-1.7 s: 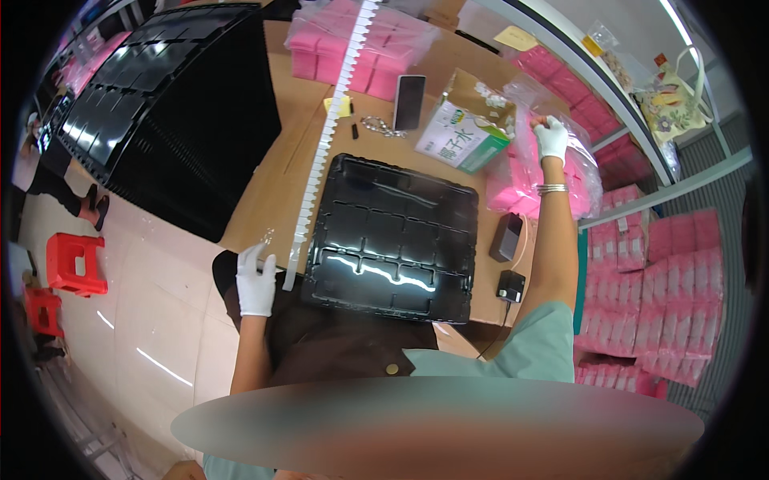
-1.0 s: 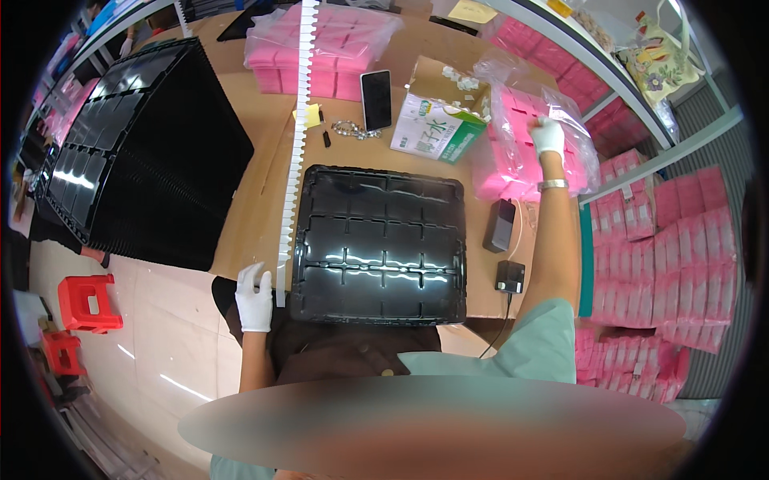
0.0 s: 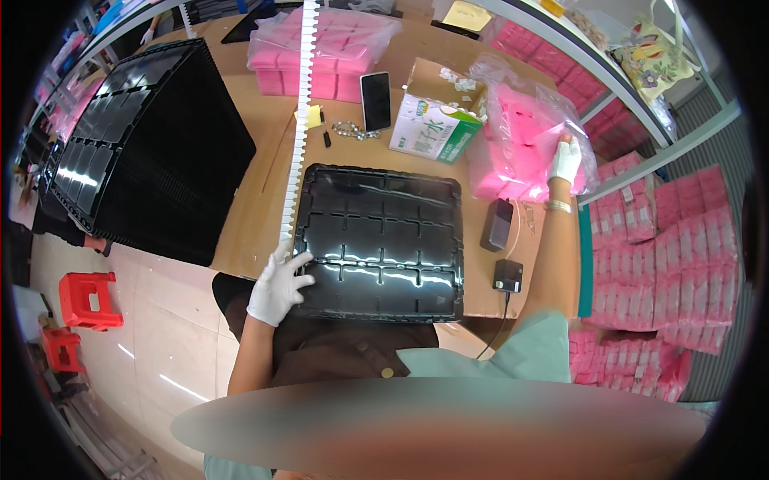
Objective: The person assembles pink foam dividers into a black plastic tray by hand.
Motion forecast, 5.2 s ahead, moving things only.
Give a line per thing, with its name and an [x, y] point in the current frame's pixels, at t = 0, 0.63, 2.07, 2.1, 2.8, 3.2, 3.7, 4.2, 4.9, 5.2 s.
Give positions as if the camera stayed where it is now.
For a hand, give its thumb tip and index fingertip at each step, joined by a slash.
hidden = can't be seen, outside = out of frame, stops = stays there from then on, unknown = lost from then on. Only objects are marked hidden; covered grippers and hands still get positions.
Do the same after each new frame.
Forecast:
pink foam divider sheet: [531, 134] [365, 206] [385, 243] stops
left hand: [271, 254]/[295, 241] [324, 229]/[329, 230] [320, 256]/[300, 230] [319, 253]/[300, 230] [308, 200]/[299, 180] [367, 226]/[362, 195] [345, 208]/[332, 185] [344, 199]/[330, 179] [306, 309]/[315, 299] [307, 305]/[310, 299]
right hand: [560, 135]/[554, 138] [460, 224]/[486, 202] [449, 268]/[457, 246] [449, 268]/[456, 246] [465, 256]/[481, 237] [402, 224]/[418, 195] [417, 218]/[441, 191] [412, 216]/[439, 190] [448, 304]/[449, 299] [461, 307]/[461, 303]

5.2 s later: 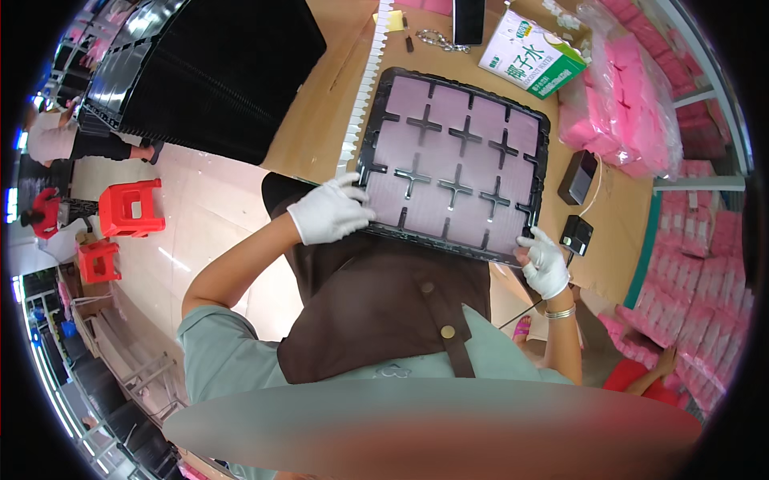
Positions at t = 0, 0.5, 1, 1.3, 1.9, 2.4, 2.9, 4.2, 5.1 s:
black plastic tray: [455, 163] [453, 166] [450, 94] hidden [138, 21] [116, 74] stops
pink foam divider sheet: [459, 162] [452, 163] [453, 92] hidden hidden hidden hidden hidden hidden
long white strip of adhesive tabs: [369, 78] [369, 78] [369, 78] [369, 78] [369, 78] [369, 78] [348, 62] [329, 37] [348, 64]
left hand: [363, 217]/[367, 211] [366, 200]/[345, 174] [294, 177]/[279, 152] [42, 257]/[31, 261] [153, 62]/[155, 51] [273, 90]/[273, 79] [347, 190]/[329, 177] [325, 145]/[333, 145] [320, 143]/[330, 141]
right hand: [522, 254]/[524, 249] [507, 232]/[531, 226] [534, 238]/[572, 205] [487, 185]/[498, 163] [452, 189]/[452, 183] [448, 173]/[446, 167] [421, 171]/[418, 168] [413, 91]/[416, 85] [381, 184]/[380, 180]

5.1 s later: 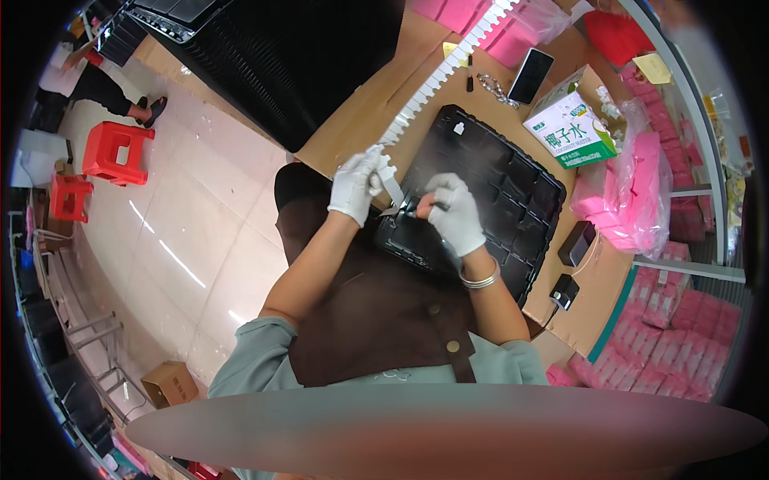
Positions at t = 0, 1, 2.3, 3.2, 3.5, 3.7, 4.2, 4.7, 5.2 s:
long white strip of adhesive tabs: [430, 86] [439, 82] [453, 93] [428, 82] [442, 77] [438, 74] [439, 72] [429, 71] [422, 64]
left hand: [375, 152]/[383, 154] [409, 165]/[415, 169] [424, 175]/[428, 178] [384, 161]/[390, 162] [387, 164]/[394, 166] [381, 165]/[388, 169] [387, 166]/[392, 172] [392, 172]/[395, 174] [381, 176]/[384, 179]
right hand: [424, 211]/[426, 208] [449, 216]/[454, 214] [472, 217]/[479, 216] [528, 282]/[529, 281] [553, 200]/[553, 198] [549, 195]/[548, 193] [552, 195]/[552, 193] [484, 138]/[484, 136] [463, 127]/[466, 127]

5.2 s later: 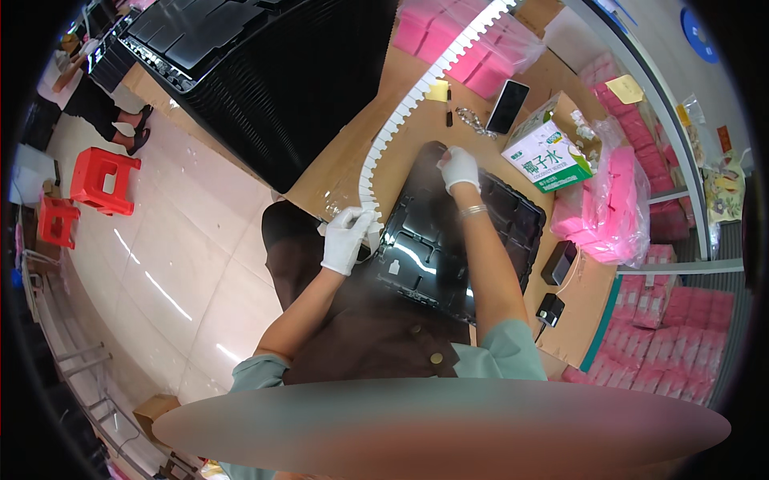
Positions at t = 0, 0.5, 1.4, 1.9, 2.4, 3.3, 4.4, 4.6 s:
pink foam divider sheet: hidden hidden hidden hidden [621, 187] [612, 224] [462, 225] [461, 228]
long white strip of adhesive tabs: [406, 106] [405, 111] [382, 128] [519, 132] stops
left hand: [369, 215]/[372, 217] [375, 218]/[376, 221] [364, 200]/[366, 197] [334, 212]/[321, 193] [334, 209]/[337, 200] [550, 225]/[550, 228] [416, 230]/[407, 229] [407, 234]/[394, 209]
right hand: [444, 161]/[447, 161] [448, 160]/[449, 159] [411, 265]/[401, 261] [543, 174]/[539, 174] [644, 193]/[645, 190] [615, 251]/[610, 250] [528, 261]/[518, 257] [513, 276]/[512, 269]

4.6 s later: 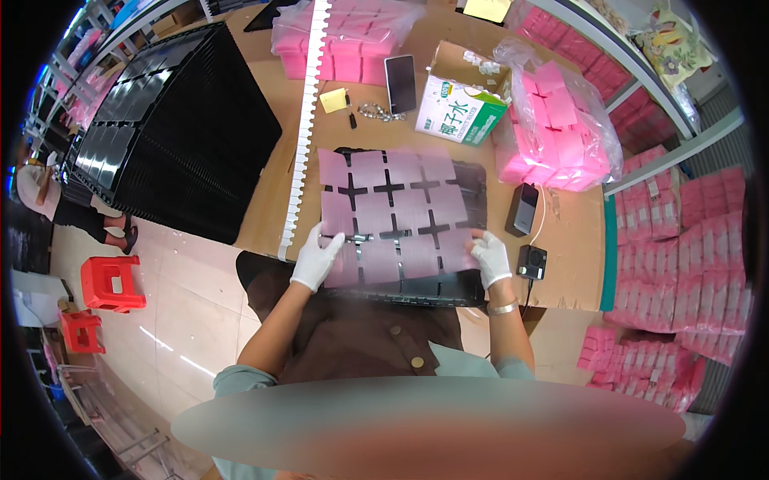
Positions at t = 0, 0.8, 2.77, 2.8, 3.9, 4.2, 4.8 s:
black plastic tray: [405, 228] [405, 228] [405, 228] [405, 228] [172, 139] hidden [102, 125]
pink foam divider sheet: [394, 216] [405, 226] [404, 223] [404, 223] [168, 139] hidden hidden
left hand: [341, 242]/[325, 223] [334, 261]/[318, 239] [334, 289]/[339, 284] [335, 290]/[339, 285] [115, 290]/[100, 275] [62, 221]/[46, 220] [135, 160]/[133, 146]
right hand: [469, 242]/[468, 236] [482, 265]/[494, 256] [468, 291]/[469, 280] [469, 294]/[469, 283] [481, 245]/[493, 207] [411, 246]/[409, 240] [409, 246]/[406, 243]

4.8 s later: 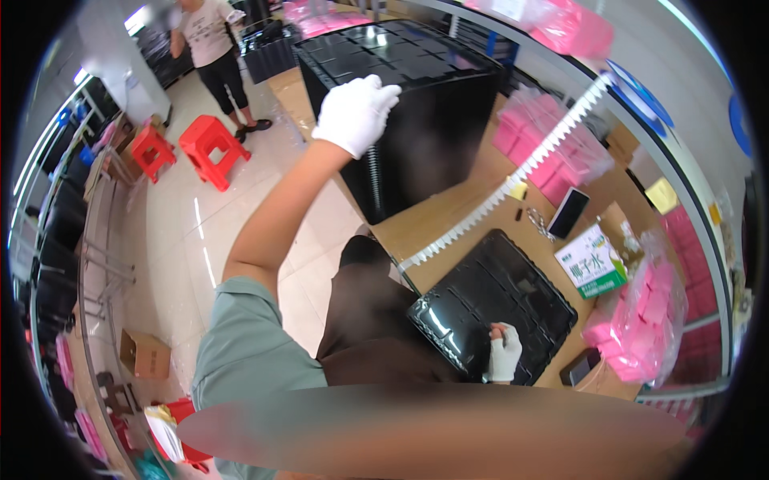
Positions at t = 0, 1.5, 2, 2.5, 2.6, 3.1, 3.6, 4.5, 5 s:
black plastic tray: [396, 54] [371, 72] [371, 72] [371, 72] [371, 72] [371, 72] [371, 72] [371, 72] hidden
long white strip of adhesive tabs: [517, 178] [492, 158] [468, 158] [492, 167] [486, 166] [473, 187] [469, 189] [465, 182] [451, 189]
left hand: [390, 102]/[395, 92] [449, 206]/[464, 227] [438, 238]/[437, 248] [441, 243]/[441, 249] [442, 246]/[443, 251] [435, 241]/[441, 243] [433, 254]/[433, 262] [431, 252]/[430, 262] [424, 248]/[425, 256]
right hand: [495, 333]/[494, 329] [451, 265]/[454, 263] [502, 252]/[503, 250] [465, 253]/[473, 251] [449, 262]/[453, 261] [454, 295]/[458, 292] [442, 303]/[453, 299] [433, 278]/[435, 278] [437, 314]/[440, 314]

